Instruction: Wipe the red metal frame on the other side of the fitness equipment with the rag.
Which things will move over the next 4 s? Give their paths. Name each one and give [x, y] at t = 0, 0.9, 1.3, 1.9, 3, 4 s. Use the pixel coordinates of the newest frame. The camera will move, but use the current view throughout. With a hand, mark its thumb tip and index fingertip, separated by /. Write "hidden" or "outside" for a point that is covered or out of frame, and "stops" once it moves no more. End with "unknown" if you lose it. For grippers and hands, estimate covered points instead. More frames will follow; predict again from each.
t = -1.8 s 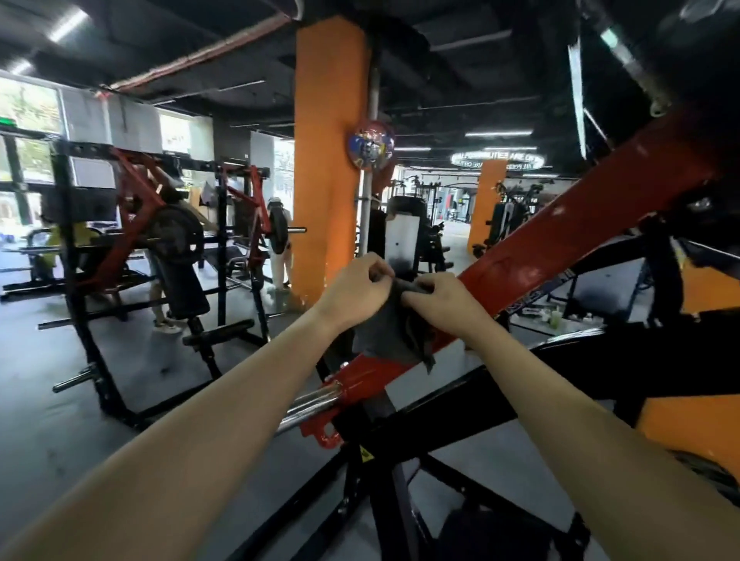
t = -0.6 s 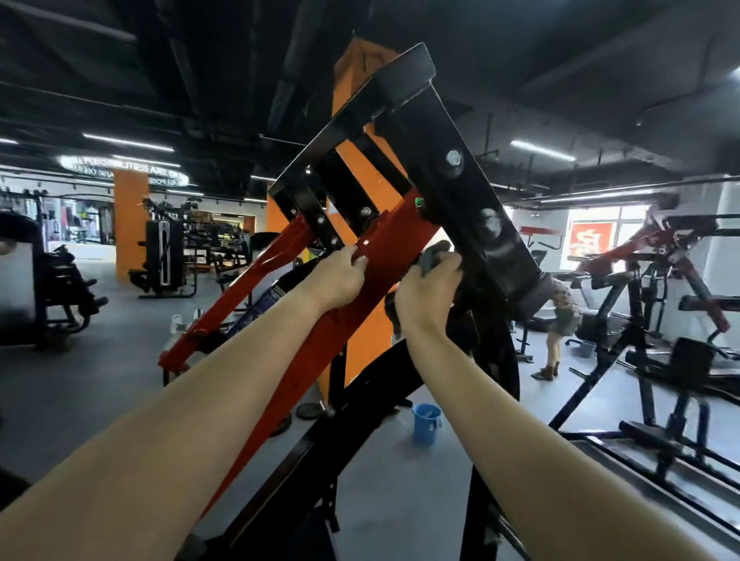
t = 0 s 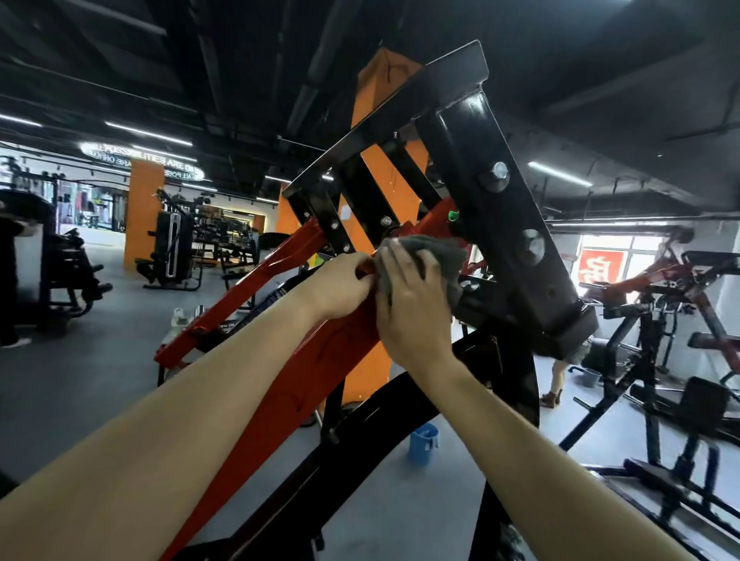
dark gray rag: [425, 264] [423, 257] [422, 263] [432, 263] [442, 266] [406, 321]
right hand: [386, 277]/[392, 249] [382, 267]/[381, 254] [382, 275]/[382, 253] [406, 279]/[415, 245] [419, 274]/[450, 256] [442, 276]/[402, 271]

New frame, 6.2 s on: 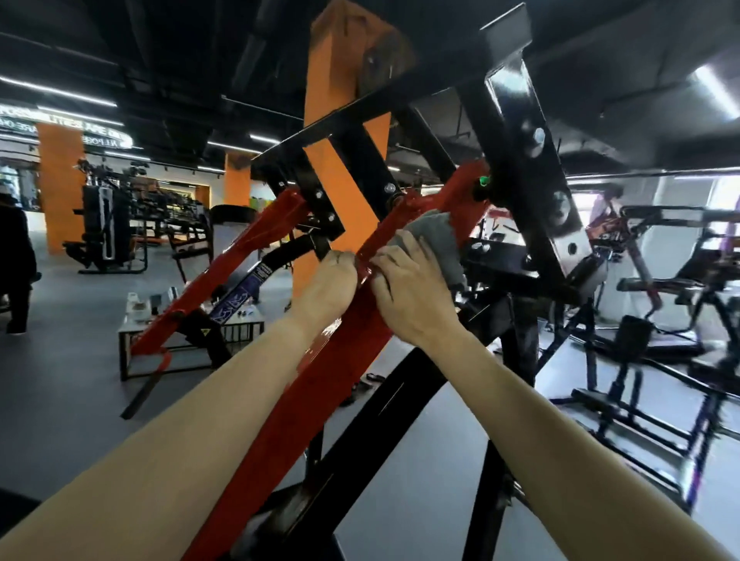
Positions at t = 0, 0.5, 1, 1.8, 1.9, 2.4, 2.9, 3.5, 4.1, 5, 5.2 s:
dark gray rag: [434, 244] [413, 263] [412, 249] [401, 281] [401, 273] [422, 275] [414, 275] [411, 281] [399, 311] [400, 307] [429, 278]
right hand: [375, 274]/[372, 266] [366, 296]/[360, 284] [364, 269]/[358, 286] [379, 297]/[375, 271] [392, 289]/[392, 263] [419, 291]/[422, 266] [405, 291]/[421, 259] [372, 290]/[390, 254] [381, 339]/[381, 300] [388, 322]/[412, 286] [421, 279]/[437, 254]

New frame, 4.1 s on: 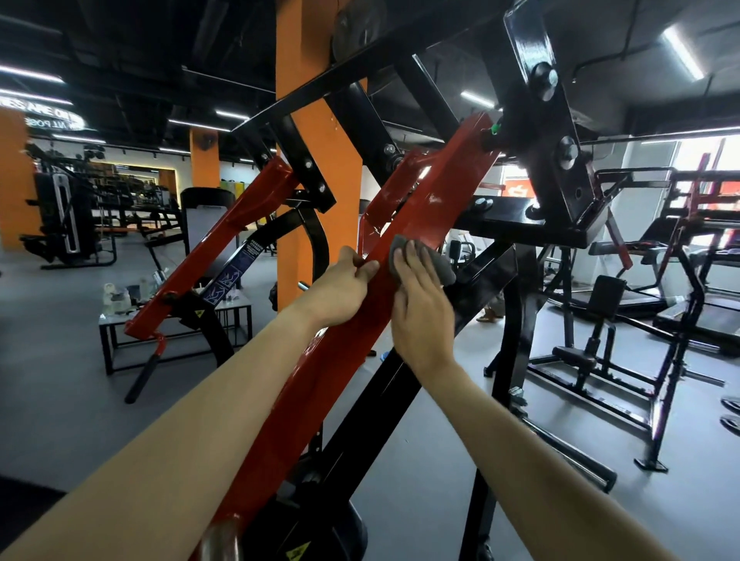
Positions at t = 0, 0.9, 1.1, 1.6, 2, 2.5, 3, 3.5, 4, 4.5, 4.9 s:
dark gray rag: [421, 259] [421, 255] [446, 226] [442, 251] [420, 275] [415, 261] [402, 256] [399, 268] [391, 258] [364, 284] [370, 287]
left hand: [376, 259]/[366, 266] [375, 261]/[364, 268] [375, 260]/[365, 270] [374, 260]/[369, 271] [373, 259]/[368, 269] [372, 258]/[367, 268] [366, 260]/[365, 266] [359, 268]/[362, 259] [334, 290]/[343, 285] [310, 323]/[324, 326] [311, 323]/[324, 325]
right hand: [405, 287]/[402, 250] [411, 270]/[431, 235] [439, 227]/[452, 203] [465, 214]/[428, 213] [440, 225]/[401, 229] [431, 242]/[436, 229] [411, 259]/[410, 239] [409, 282]/[401, 268] [361, 293]/[350, 276] [336, 317]/[323, 313] [347, 314]/[330, 286]

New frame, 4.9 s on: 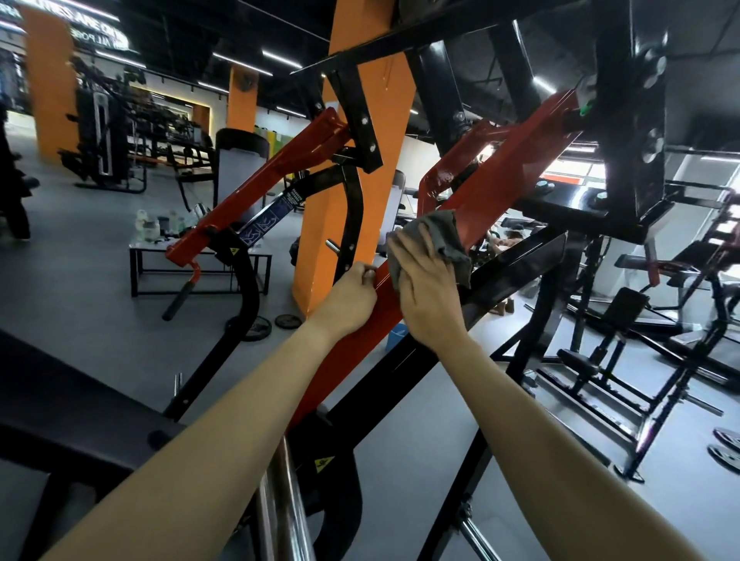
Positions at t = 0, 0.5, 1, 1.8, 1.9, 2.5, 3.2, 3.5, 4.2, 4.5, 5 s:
dark gray rag: [434, 245] [443, 254] [441, 275] [426, 304] [433, 301] [463, 262] [460, 266] [452, 273] [463, 252] [439, 284] [422, 283]
left hand: [372, 268]/[381, 274] [372, 266]/[381, 274] [371, 268]/[378, 277] [371, 266]/[382, 274] [373, 265]/[382, 275] [446, 209]/[438, 223] [446, 212]/[441, 228] [450, 211]/[454, 222] [449, 211]/[440, 224] [431, 220]/[421, 236] [372, 253]/[379, 278]
right hand: [408, 266]/[394, 238] [432, 271]/[434, 245] [449, 269]/[449, 260] [445, 278]/[415, 261] [446, 275]/[424, 257] [480, 236]/[456, 219] [480, 235]/[471, 218] [468, 250]/[457, 234] [473, 242]/[477, 247] [439, 272]/[456, 273] [438, 265]/[443, 269]

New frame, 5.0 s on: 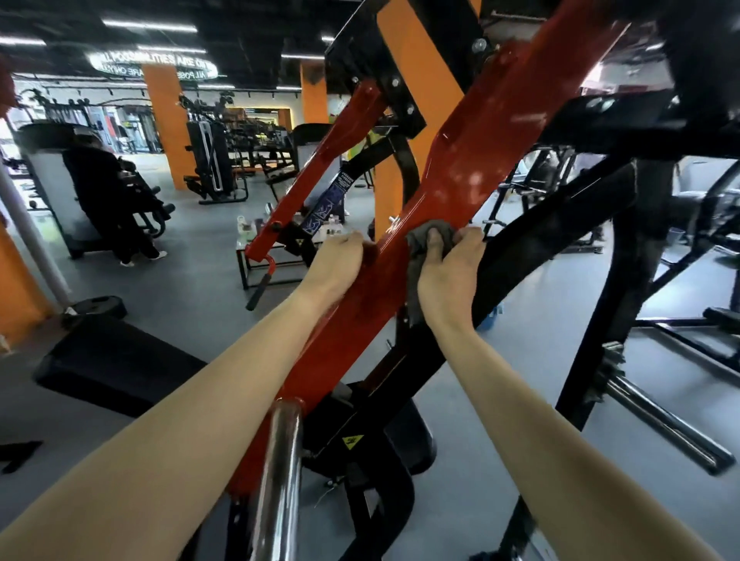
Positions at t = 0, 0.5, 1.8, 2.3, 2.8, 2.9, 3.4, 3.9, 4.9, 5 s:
dark gray rag: [424, 254] [418, 251] [395, 219] [380, 238] [393, 252] [387, 272] [411, 280] [402, 287] [385, 312] [387, 309]
left hand: [362, 230]/[379, 255] [362, 248]/[381, 250] [330, 276]/[347, 285] [331, 286]/[338, 299] [337, 281]/[348, 293] [341, 275]/[352, 287] [335, 258]/[354, 275] [349, 271]/[352, 281] stops
right hand: [438, 231]/[451, 235] [422, 235]/[442, 236] [362, 245]/[378, 252] [351, 258]/[362, 265] [368, 275]/[371, 253] [368, 290]/[373, 269] [409, 263]/[426, 257] [416, 268]/[422, 268] [394, 293]/[391, 292] [398, 280]/[405, 286]

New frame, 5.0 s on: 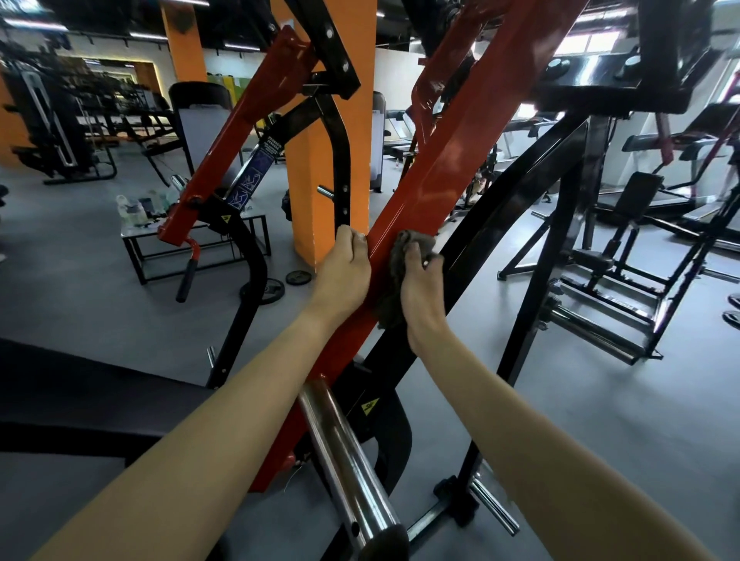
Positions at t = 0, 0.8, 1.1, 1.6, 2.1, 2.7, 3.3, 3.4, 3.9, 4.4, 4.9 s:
dark gray rag: [402, 268] [377, 299] [410, 275] [369, 247] [345, 291] [334, 286] [358, 268] [351, 281] [326, 316] [341, 295] [378, 267]
left hand: [360, 232]/[367, 249] [340, 269]/[354, 291] [340, 272]/[352, 294] [313, 266]/[340, 282] [267, 300]/[294, 320] [274, 322]/[293, 346] [271, 323]/[285, 330] [261, 334]/[277, 335] [256, 354]/[273, 353] [281, 332]/[292, 336] [330, 285]/[336, 292]
right hand: [415, 237]/[415, 244] [374, 284]/[389, 276] [411, 257]/[426, 257] [367, 257]/[370, 241] [308, 315]/[319, 309] [306, 307]/[338, 311] [326, 286]/[344, 286] [311, 312]/[329, 312] [297, 345]/[310, 340] [313, 324]/[316, 310] [363, 292]/[344, 268]

